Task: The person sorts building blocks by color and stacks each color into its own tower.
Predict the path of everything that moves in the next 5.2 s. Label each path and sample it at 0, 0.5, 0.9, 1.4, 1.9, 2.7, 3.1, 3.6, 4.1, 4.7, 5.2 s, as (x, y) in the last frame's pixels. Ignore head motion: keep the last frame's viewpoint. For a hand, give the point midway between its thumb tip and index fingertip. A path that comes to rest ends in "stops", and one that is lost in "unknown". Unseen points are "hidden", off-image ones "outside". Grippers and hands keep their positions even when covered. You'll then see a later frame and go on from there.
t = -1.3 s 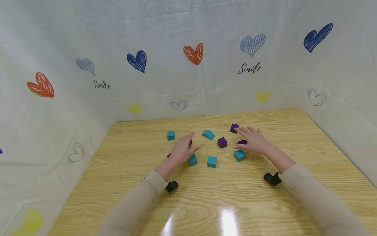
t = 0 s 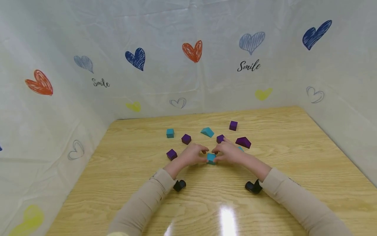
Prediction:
teal cube block: (240, 149) (240, 149) (240, 149) (240, 149) (238, 151) (235, 154) (228, 156) (222, 156) stops
right hand: (212, 160) (211, 160) (212, 158) (227, 141) (239, 151) (237, 154) (229, 156) (223, 157) stops

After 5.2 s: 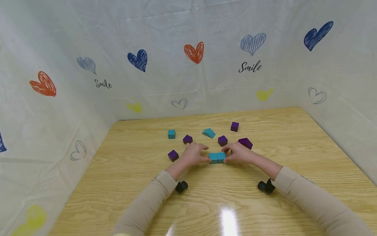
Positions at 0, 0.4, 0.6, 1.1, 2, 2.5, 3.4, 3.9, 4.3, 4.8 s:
teal cube block: hidden (193, 156) (193, 157) (193, 157) (206, 149) (218, 150) (221, 153) stops
left hand: (208, 155) (196, 155) (193, 157) (191, 160) (204, 151) (216, 151) (221, 154) stops

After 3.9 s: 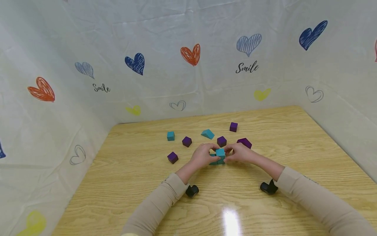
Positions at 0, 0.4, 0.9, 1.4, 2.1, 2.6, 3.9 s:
left hand: (220, 155) (218, 153) (217, 154) (214, 158) (212, 156) (205, 141) (173, 124)

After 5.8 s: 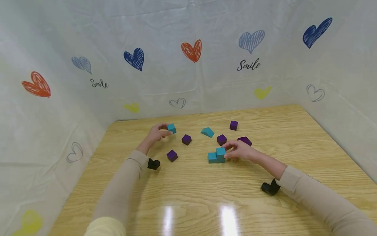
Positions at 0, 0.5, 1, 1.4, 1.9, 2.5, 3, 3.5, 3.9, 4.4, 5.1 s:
teal cube block: (171, 128) (186, 135) (202, 146) (208, 151) (211, 153) stops
left hand: (169, 129) (184, 135) (200, 148) (206, 153) (210, 154) stops

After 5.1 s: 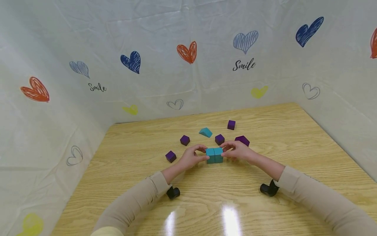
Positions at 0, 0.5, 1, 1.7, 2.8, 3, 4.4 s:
left hand: (207, 154) (207, 154) (207, 154) (204, 134) (207, 135) (208, 137) (207, 133)

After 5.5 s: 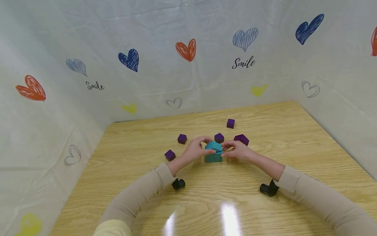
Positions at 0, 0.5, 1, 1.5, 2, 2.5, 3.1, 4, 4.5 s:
left hand: (214, 148) (214, 148) (214, 149) (212, 149) (208, 150) (208, 151) (208, 151) (196, 139) (184, 133)
right hand: (220, 152) (220, 151) (220, 151) (220, 151) (220, 151) (220, 151) (220, 152) (228, 141) (228, 135)

